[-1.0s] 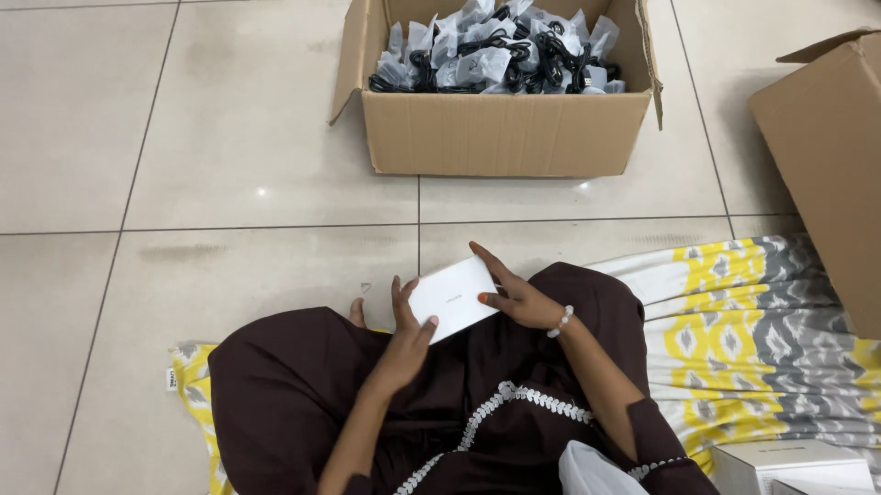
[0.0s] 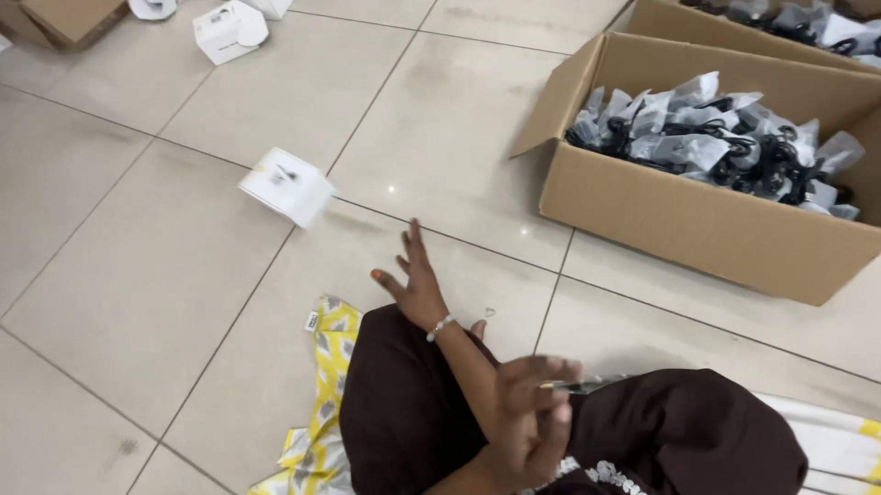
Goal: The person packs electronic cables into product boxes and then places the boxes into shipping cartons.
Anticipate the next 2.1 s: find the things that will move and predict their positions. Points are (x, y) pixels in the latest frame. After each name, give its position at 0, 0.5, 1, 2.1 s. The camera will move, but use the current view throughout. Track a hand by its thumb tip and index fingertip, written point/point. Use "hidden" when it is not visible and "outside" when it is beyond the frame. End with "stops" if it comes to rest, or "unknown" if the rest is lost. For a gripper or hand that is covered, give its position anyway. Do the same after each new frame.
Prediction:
white product box with QR device picture: outside outside outside (556, 284)
left hand: (556, 386)/(550, 359) (621, 380)/(629, 364) outside (585, 289)/(573, 262)
right hand: (375, 273)/(415, 220) (585, 376)/(588, 344) outside (671, 341)/(675, 317)

